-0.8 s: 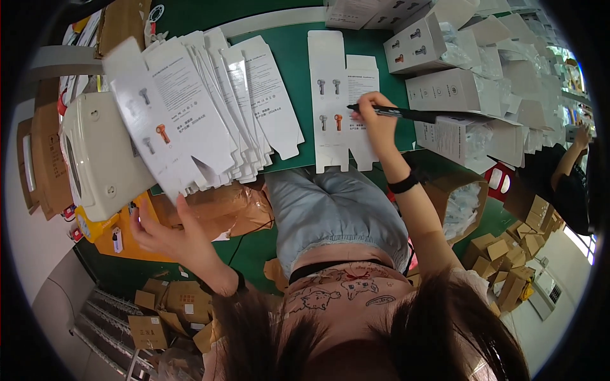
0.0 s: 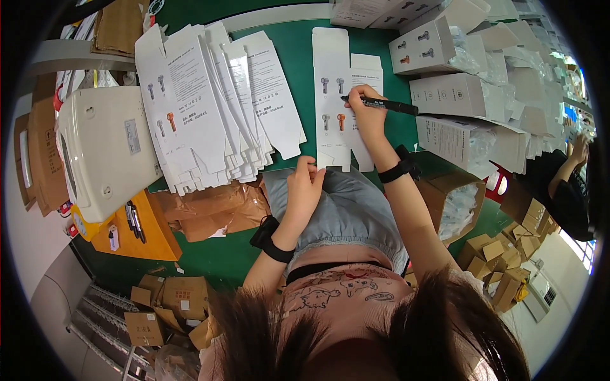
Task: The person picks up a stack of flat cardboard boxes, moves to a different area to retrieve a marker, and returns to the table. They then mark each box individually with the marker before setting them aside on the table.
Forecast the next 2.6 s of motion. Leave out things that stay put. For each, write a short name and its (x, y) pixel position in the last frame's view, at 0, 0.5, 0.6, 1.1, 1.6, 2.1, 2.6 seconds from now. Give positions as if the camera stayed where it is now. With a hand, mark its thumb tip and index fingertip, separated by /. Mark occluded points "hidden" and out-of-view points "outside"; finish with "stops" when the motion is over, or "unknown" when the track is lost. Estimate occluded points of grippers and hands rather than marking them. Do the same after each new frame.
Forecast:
black marker: (381, 104) (367, 149) (366, 150) (383, 147) (430, 183) (383, 266) (354, 304)
flat white printed cardboard box: (346, 105) (346, 105) (346, 105) (350, 107) (200, 120) (217, 174) hidden
left hand: (323, 171)/(314, 165) (322, 168)/(312, 162) (322, 168)/(312, 163) (326, 168)/(319, 163) (215, 199)/(215, 194) (348, 233)/(352, 210) (355, 314)/(359, 305)
right hand: (353, 93)/(351, 96) (336, 139)/(338, 141) (335, 140)/(337, 141) (353, 136)/(353, 140) (417, 156)/(405, 157) (387, 243)/(391, 239) (356, 297)/(366, 297)

